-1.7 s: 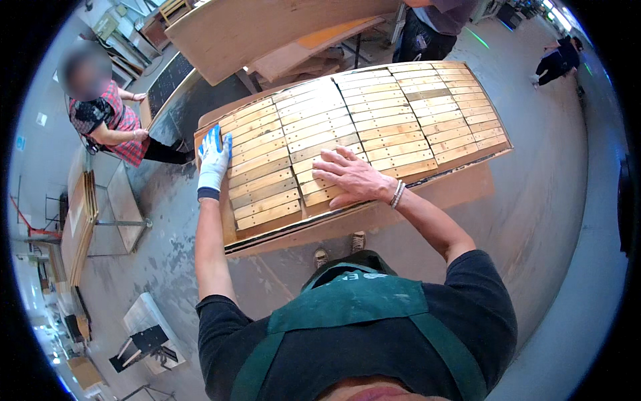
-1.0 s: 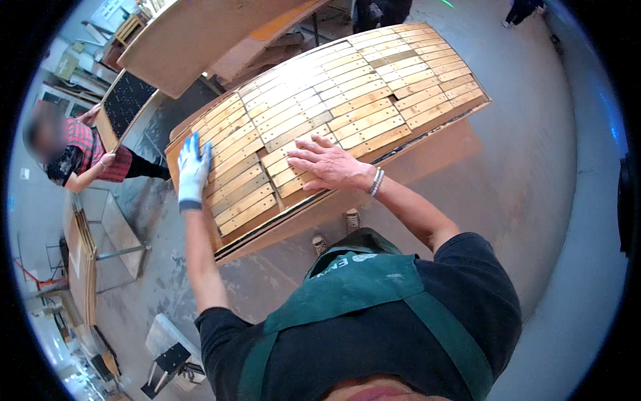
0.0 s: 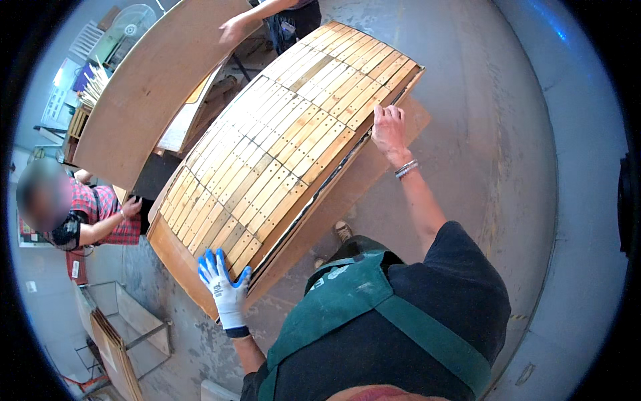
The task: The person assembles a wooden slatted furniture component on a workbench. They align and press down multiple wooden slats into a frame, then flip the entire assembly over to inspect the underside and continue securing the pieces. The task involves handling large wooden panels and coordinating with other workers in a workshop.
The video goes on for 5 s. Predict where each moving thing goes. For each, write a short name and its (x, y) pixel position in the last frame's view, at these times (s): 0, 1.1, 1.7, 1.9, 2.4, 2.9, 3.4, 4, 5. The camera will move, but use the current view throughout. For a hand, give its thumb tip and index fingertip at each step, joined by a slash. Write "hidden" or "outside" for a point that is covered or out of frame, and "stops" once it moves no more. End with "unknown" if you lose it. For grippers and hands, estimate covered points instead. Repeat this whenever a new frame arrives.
left hand: (243, 268)/(216, 249) (250, 265)/(228, 252) (286, 287)/(274, 272) (291, 289)/(282, 274) (299, 289)/(293, 274) (302, 295)/(294, 279) (301, 295)/(292, 280) (300, 292)/(291, 278) (299, 288)/(290, 274)
right hand: (377, 122)/(376, 108) (300, 206)/(289, 183) (328, 250)/(324, 245) (328, 257)/(328, 252) (336, 266)/(337, 261) (339, 270)/(337, 265) (340, 268)/(339, 264) (339, 265)/(340, 262) (340, 263)/(342, 261)

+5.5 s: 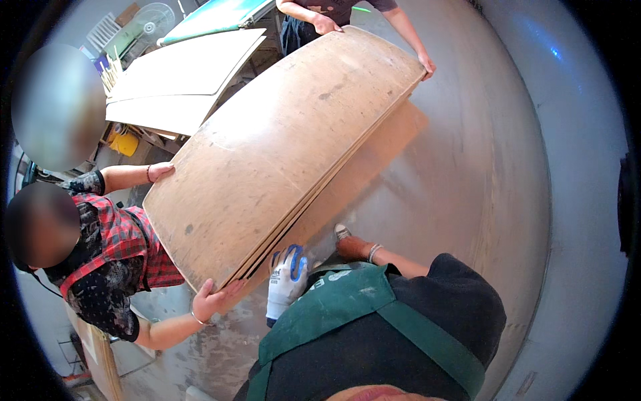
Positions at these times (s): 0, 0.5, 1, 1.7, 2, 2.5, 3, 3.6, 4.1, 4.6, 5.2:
wooden slat mat with one black slat: hidden hidden (299, 153) (307, 147) (308, 139) (308, 133) (313, 129) (297, 149) (277, 155) stops
left hand: (305, 263)/(299, 249) (313, 264)/(306, 250) (257, 266)/(246, 253) (221, 229)/(207, 217) (179, 208)/(167, 204) (185, 196)/(173, 191) (186, 198)/(172, 192) (199, 191)/(186, 182) (227, 219)/(208, 205) (194, 260)/(177, 252) (192, 287)/(185, 279)
right hand: (342, 253)/(344, 251) (342, 254)/(344, 252) (329, 237)/(323, 226) (335, 159)/(334, 133) (367, 103)/(386, 89) (388, 92)/(407, 87) (394, 89)/(413, 84) (389, 89)/(404, 85) (398, 177)/(403, 173) (297, 297)/(298, 303) (248, 296)/(248, 297)

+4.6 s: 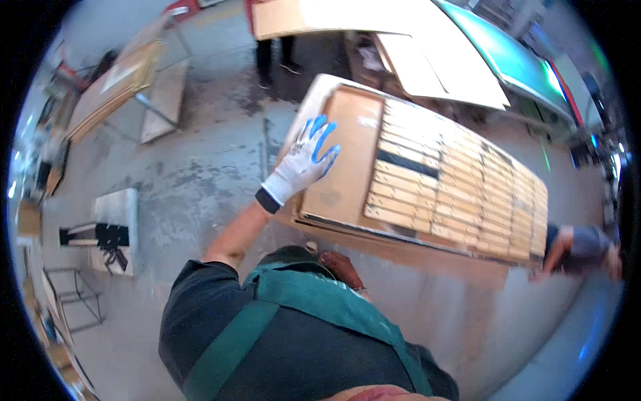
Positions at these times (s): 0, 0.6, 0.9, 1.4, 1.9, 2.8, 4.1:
cart stacked with wooden panels: (416, 185) (416, 185) (406, 196) (409, 189) (413, 202) (410, 211) (440, 234)
wooden slat mat with one black slat: (463, 180) (463, 180) (463, 180) (463, 180) (469, 173) (466, 175) (482, 203)
left hand: (334, 152)/(332, 127) (277, 156)/(277, 144) (264, 161)/(268, 153) (271, 139)/(276, 131) (304, 109)/(304, 115) (298, 120)/(299, 128) (331, 136)/(333, 128)
right hand: (335, 271)/(331, 276) (296, 218)/(289, 216) (296, 218)/(297, 215) (296, 223)/(296, 221) (309, 265)/(304, 267) (312, 274)/(302, 274) (327, 280)/(318, 280)

